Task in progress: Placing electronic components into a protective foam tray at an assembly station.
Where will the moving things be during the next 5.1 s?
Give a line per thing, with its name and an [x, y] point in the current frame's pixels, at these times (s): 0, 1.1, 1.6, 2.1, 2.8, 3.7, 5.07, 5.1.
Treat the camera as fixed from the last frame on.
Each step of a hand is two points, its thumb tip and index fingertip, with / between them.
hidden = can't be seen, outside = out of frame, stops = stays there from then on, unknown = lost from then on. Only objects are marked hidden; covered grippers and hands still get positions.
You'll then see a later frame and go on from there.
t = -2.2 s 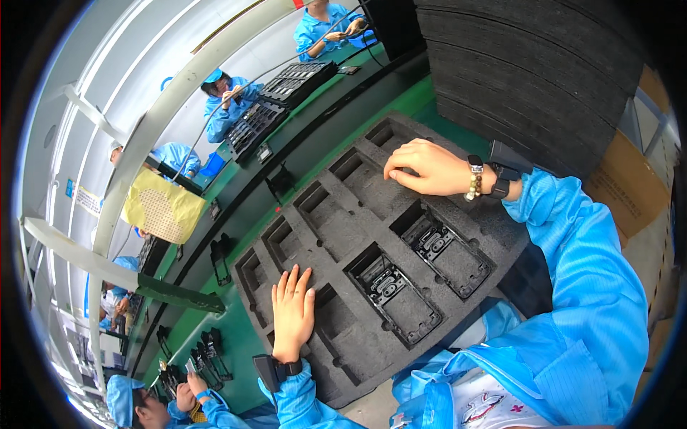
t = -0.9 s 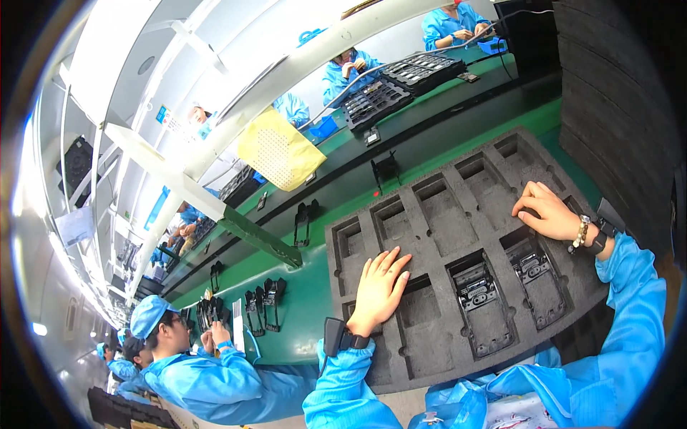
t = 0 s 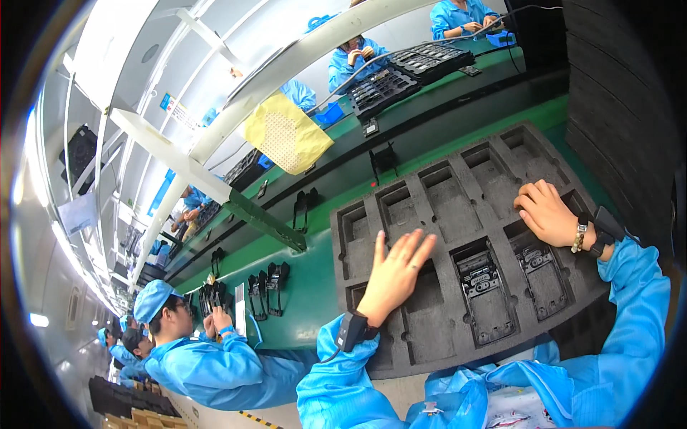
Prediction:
left hand: [413, 264]/[430, 235] [480, 327]/[485, 317] [476, 328]/[483, 317] [475, 327]/[482, 316] [475, 328]/[483, 317] [469, 331]/[479, 325] [468, 322]/[491, 318] [468, 322]/[492, 316]
right hand: [527, 213]/[523, 208] [522, 215]/[519, 208] [520, 215]/[517, 208] [518, 216]/[517, 208] [521, 219]/[519, 212] [527, 229]/[522, 212] [556, 290]/[557, 232] [556, 290]/[558, 232]

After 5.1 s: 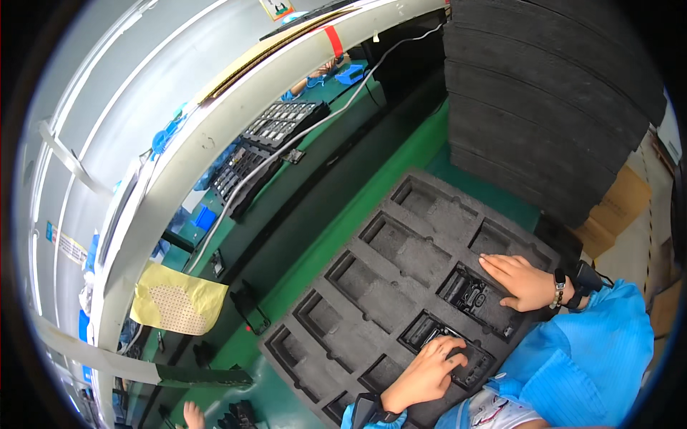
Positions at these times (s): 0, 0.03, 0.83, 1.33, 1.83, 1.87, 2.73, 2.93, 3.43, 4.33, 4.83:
black plastic device housing: [449, 346] [449, 347] [446, 346] [417, 328] [415, 320] [413, 320] [360, 290] [361, 290] [353, 291] stops
black plastic device housing: [481, 301] [481, 301] [485, 300] [482, 266] [356, 219] [351, 223] [360, 231] stops
left hand: [445, 375]/[463, 362] [445, 375]/[463, 360] [451, 357]/[453, 346] [420, 336]/[399, 334] [410, 328]/[396, 323] [405, 325]/[390, 321] [354, 287]/[345, 281] [355, 286]/[345, 280] [351, 284]/[342, 280] [352, 287]/[343, 281] [347, 292]/[348, 276]
right hand: [504, 305]/[484, 263] [505, 304]/[484, 262] [497, 279]/[484, 254] [498, 255]/[486, 245] [366, 220]/[337, 208] [362, 223]/[334, 212] [369, 235]/[348, 228] stops

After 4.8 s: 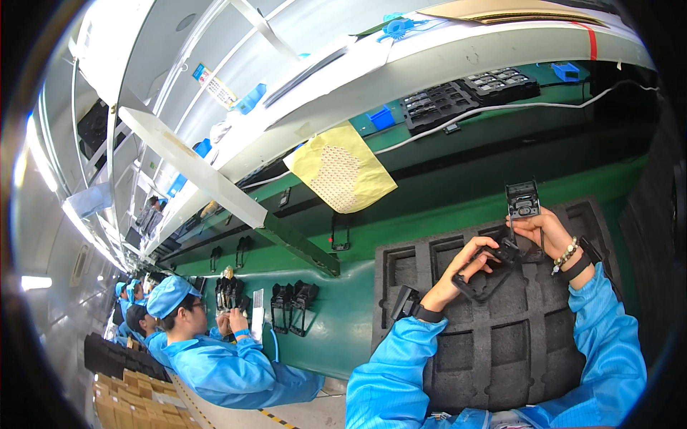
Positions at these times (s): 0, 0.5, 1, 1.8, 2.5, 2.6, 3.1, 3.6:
black plastic device housing: [489, 265] [479, 244] [453, 240] [462, 246] stops
black plastic device housing: [525, 219] [523, 222] [508, 231] [502, 235] [503, 236] [503, 235] [502, 234] [518, 220]
left hand: [487, 258]/[496, 246] [467, 239]/[463, 220] [440, 242]/[459, 225] [437, 231]/[474, 223] [438, 233]/[474, 225] [438, 232]/[474, 225] [434, 236]/[467, 227] [443, 235]/[457, 217]
right hand: [529, 225]/[517, 208] [528, 225]/[517, 208] [516, 240]/[504, 214] [524, 210]/[493, 218] [522, 212]/[493, 219] [522, 212]/[494, 221] [518, 215]/[491, 224] [525, 210]/[512, 211]

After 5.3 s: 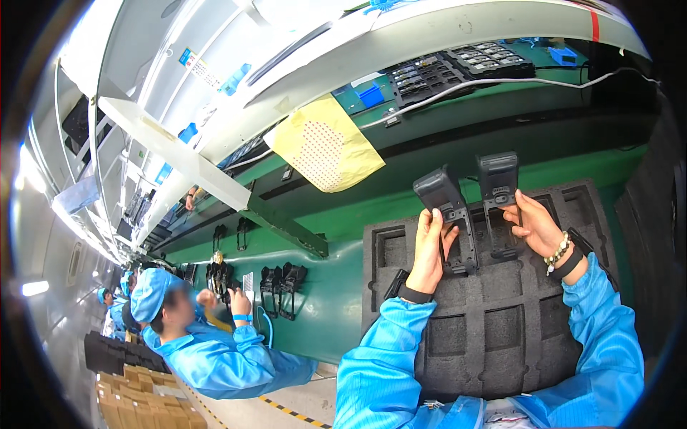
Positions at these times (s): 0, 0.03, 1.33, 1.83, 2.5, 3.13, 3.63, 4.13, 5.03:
black plastic device housing: [449, 216] [450, 215] [459, 216] [455, 218] [462, 216] [414, 173] [407, 178] [418, 174] hidden
black plastic device housing: [500, 202] [500, 202] [502, 202] [494, 203] [509, 199] [503, 201] [501, 204] [516, 162] [542, 136]
left hand: [437, 209]/[443, 207] [436, 208]/[443, 206] [432, 208]/[452, 195] [426, 210]/[449, 197] [458, 227]/[437, 202] [406, 161]/[403, 152] [410, 187]/[406, 172] [427, 206]/[430, 207] [428, 204]/[432, 204]
right hand: [521, 189]/[505, 196] [520, 190]/[505, 196] [520, 192]/[508, 198] [513, 195]/[499, 199] [515, 191]/[486, 208] [506, 188]/[479, 205] [504, 188]/[478, 211] [517, 142]/[506, 158] [541, 138]/[540, 129]

